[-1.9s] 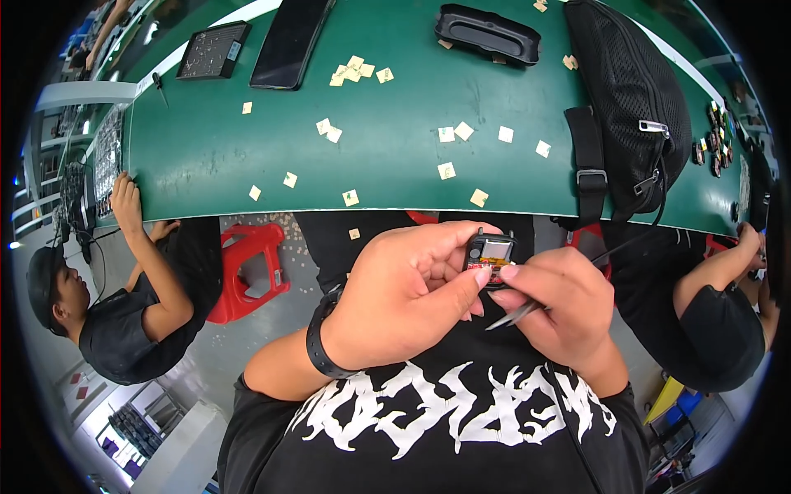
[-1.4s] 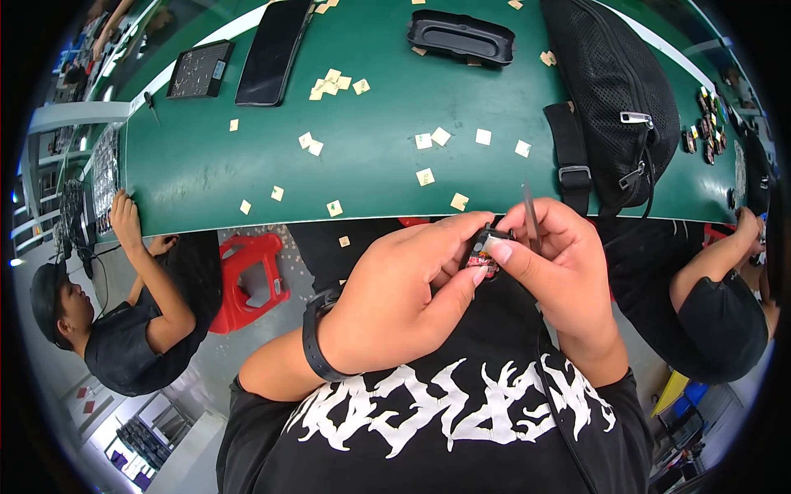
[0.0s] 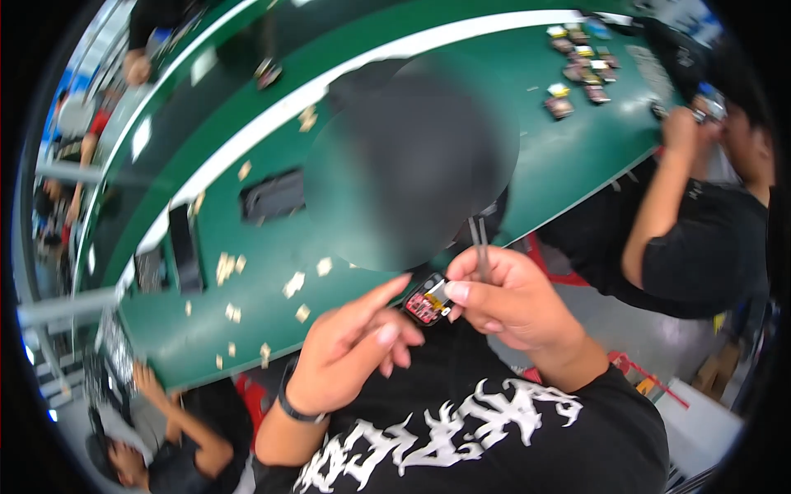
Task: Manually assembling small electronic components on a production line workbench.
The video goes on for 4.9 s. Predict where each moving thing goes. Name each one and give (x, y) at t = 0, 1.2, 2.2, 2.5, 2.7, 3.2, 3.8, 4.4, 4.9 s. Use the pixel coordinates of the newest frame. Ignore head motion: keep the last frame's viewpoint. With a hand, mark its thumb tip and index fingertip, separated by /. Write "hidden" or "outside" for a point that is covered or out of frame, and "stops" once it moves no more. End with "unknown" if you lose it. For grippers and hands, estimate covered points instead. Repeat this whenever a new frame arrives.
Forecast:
metal tweezers: (481, 251) (559, 103) (483, 310) (487, 319) (482, 355) (444, 327) (413, 338) (421, 344) (536, 276)
open smartwatch case with battery: (429, 303) (565, 110) (448, 313) (424, 342) (414, 361) (363, 354) (338, 367) (351, 359) (517, 277)
left hand: (393, 331)/(402, 278) (357, 343)/(355, 316) (435, 316)/(442, 258) (427, 341)/(443, 288) (420, 356)/(432, 301) (391, 348)/(386, 292) (364, 362)/(385, 310) (370, 361)/(390, 320) (398, 340)/(405, 287)
right hand: (456, 285)/(449, 281) (542, 121)/(564, 113) (449, 329)/(476, 280) (443, 357)/(460, 296) (449, 362)/(451, 330) (454, 348)/(457, 341) (387, 366)/(382, 309) (393, 367)/(384, 318) (490, 308)/(519, 249)

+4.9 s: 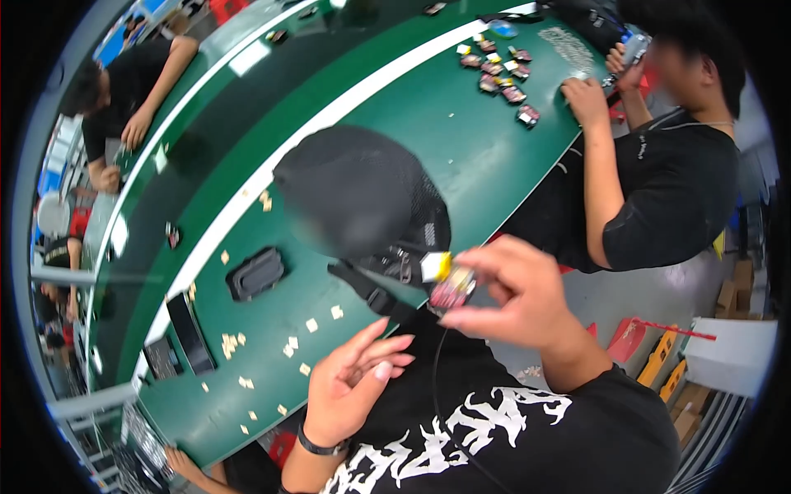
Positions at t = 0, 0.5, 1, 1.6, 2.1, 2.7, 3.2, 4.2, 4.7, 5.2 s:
metal tweezers: (484, 280) (558, 145) (558, 154) (500, 209) (387, 305) (374, 316) (364, 325) (403, 347) (412, 361) (412, 337)
open smartwatch case with battery: (452, 287) (548, 137) stops
open smartwatch case with battery: (173, 235) (173, 235) (173, 235) (173, 238) (227, 289) (297, 342) (325, 356) (356, 340) (362, 339) (370, 343)
left hand: (385, 365)/(381, 320) (288, 365)/(284, 345) (240, 351)/(234, 335) (183, 241)/(171, 232) (244, 310)/(193, 242) (290, 375)/(263, 306) (328, 365)/(332, 350) (342, 349)/(348, 320) (347, 355)/(348, 321) (361, 354)/(369, 327)
right hand: (453, 319)/(462, 263) (533, 148)/(548, 144) (554, 152)/(551, 142) (551, 211)/(550, 210) (391, 302)/(375, 279) (318, 352)/(308, 316) (371, 346)/(366, 324) (399, 354)/(395, 343) (383, 354)/(394, 346) (400, 358)/(394, 322)

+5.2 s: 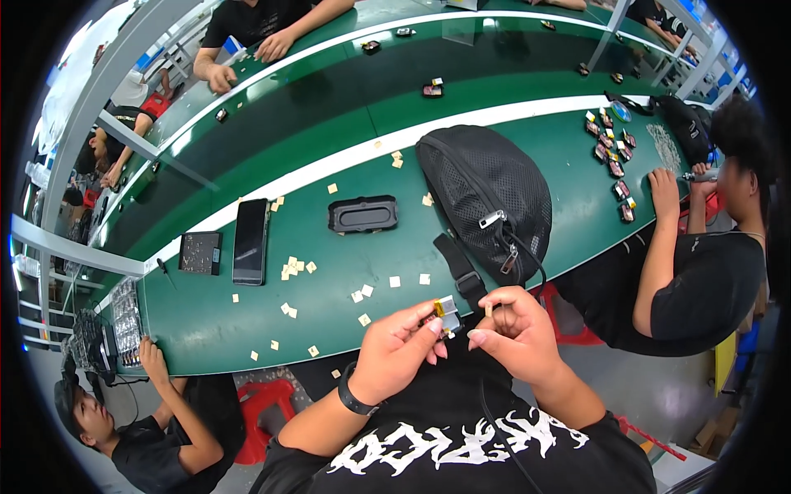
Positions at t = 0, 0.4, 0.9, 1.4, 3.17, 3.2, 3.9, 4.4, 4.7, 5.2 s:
metal tweezers: (491, 321) (467, 329) (468, 296) (449, 311) (331, 399) (329, 398) (386, 104) (340, 111) (274, 274) (304, 307)
open smartwatch case with battery: (445, 317) (437, 331) (431, 305) (400, 321) (304, 350) (303, 349) (179, 334) (154, 330) stops
open smartwatch case with battery: (433, 89) (433, 89) (433, 89) (433, 89) (433, 89) (433, 89) (433, 89) (314, 128) (241, 302) (267, 328)
left hand: (435, 323)/(447, 304) (433, 333)/(442, 308) (423, 312)/(429, 291) (404, 335)/(409, 297) (295, 373)/(279, 333) (295, 374)/(279, 333) (190, 333)/(186, 327) (174, 322)/(156, 315) (263, 306)/(276, 275) (292, 328)/(294, 306)
right hand: (473, 336)/(480, 303) (453, 336)/(449, 316) (447, 311)/(447, 307) (419, 323)/(418, 312) (329, 368)/(306, 359) (328, 368)/(305, 359) (372, 124)/(395, 97) (330, 145)/(341, 122) (284, 314)/(269, 274) (312, 327)/(332, 349)

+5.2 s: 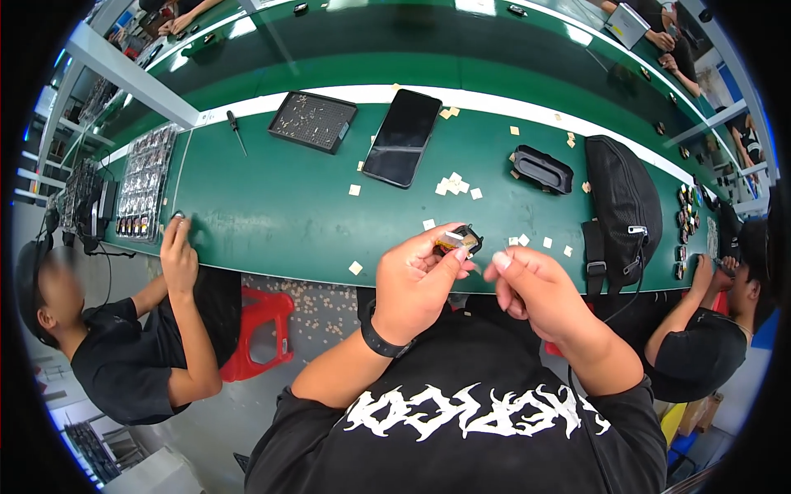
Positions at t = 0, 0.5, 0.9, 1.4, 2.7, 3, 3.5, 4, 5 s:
metal tweezers: (500, 233) (505, 275) (540, 267) (542, 280) (550, 258) (548, 261) (530, 292) (517, 235) hidden
open smartwatch case with battery: (460, 242) (477, 250) (486, 266) (495, 270) (509, 286) (508, 287) (460, 274) (269, 228) (207, 185)
left hand: (460, 250)/(464, 226) (466, 258)/(472, 232) (477, 273)/(485, 254) (490, 276)/(496, 250) (501, 294)/(512, 268) (499, 294)/(515, 269) (468, 275)/(474, 247) (282, 222)/(274, 209) (196, 183)/(185, 183)
right hand: (498, 258)/(499, 286) (496, 267)/(498, 263) (516, 271)/(523, 245) (515, 286)/(516, 270) (519, 276)/(540, 266) (518, 285)/(529, 267) (518, 297)/(520, 285) (524, 246)/(520, 236) (655, 244)/(649, 251)

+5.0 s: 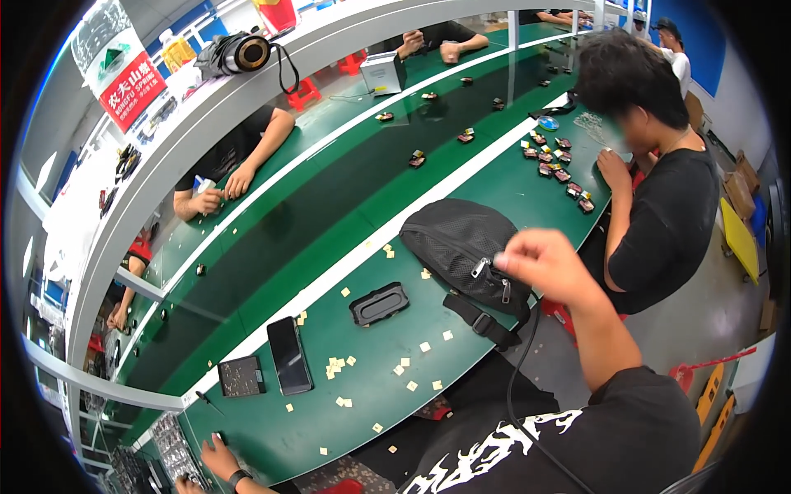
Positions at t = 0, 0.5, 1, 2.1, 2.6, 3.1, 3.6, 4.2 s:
metal tweezers: hidden hidden hidden (470, 188) (469, 178) (469, 168) (469, 160) (546, 204)
open smartwatch case with battery: (418, 159) (418, 161) (414, 171) (440, 195) (509, 187) (514, 192) stops
open smartwatch case with battery: (466, 136) (466, 136) (466, 136) (466, 136) (466, 136) (442, 150) (460, 153) (542, 206)
left hand: (212, 439)/(206, 442) (298, 454)/(292, 450) (368, 389)/(365, 382) (377, 409)/(375, 404) (375, 412)/(372, 405) (373, 412)/(369, 407) (364, 412)/(364, 408) (366, 408)/(365, 405)
right hand: (501, 262)/(507, 268) (418, 178)/(430, 163) (417, 183)/(422, 171) (462, 210)/(453, 180) (509, 194)/(521, 177) (445, 169)/(442, 149) (463, 182)/(458, 153) (533, 219)/(543, 201)

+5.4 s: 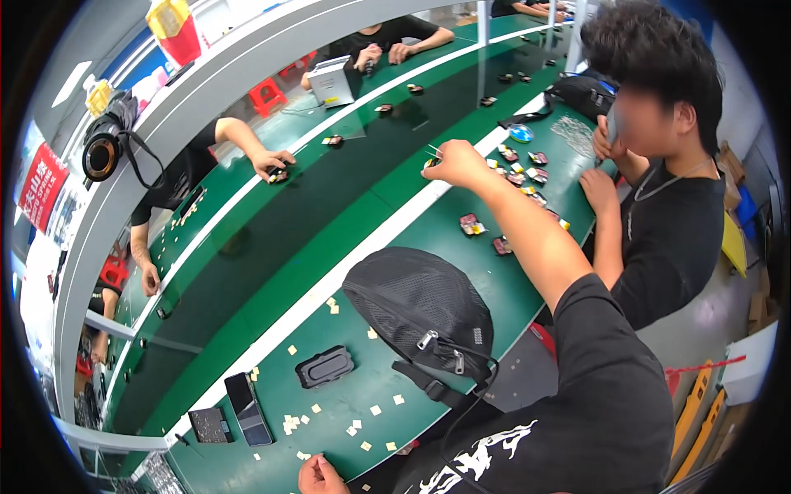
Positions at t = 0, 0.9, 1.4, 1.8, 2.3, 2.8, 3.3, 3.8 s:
metal tweezers: (435, 152) (492, 243) (424, 232) (367, 223) (364, 427) (397, 455) (405, 449) (415, 452)
open smartwatch case with battery: (433, 163) (405, 182) (390, 192) (343, 247) (328, 472) (331, 488) outside outside
left hand: (322, 461)/(321, 460) (326, 458)/(322, 456) (329, 457)/(327, 455) (336, 459)/(330, 449) (361, 451)/(350, 421) (366, 459)/(355, 447) (368, 467)/(366, 455) (374, 480)/(372, 465)
right hand: (430, 174)/(445, 168) (487, 256)/(491, 237) (396, 202)/(395, 176) (367, 251)/(356, 223) (382, 451)/(353, 429) (388, 461)/(398, 455) (392, 459)/(404, 450) (418, 463)/(413, 448)

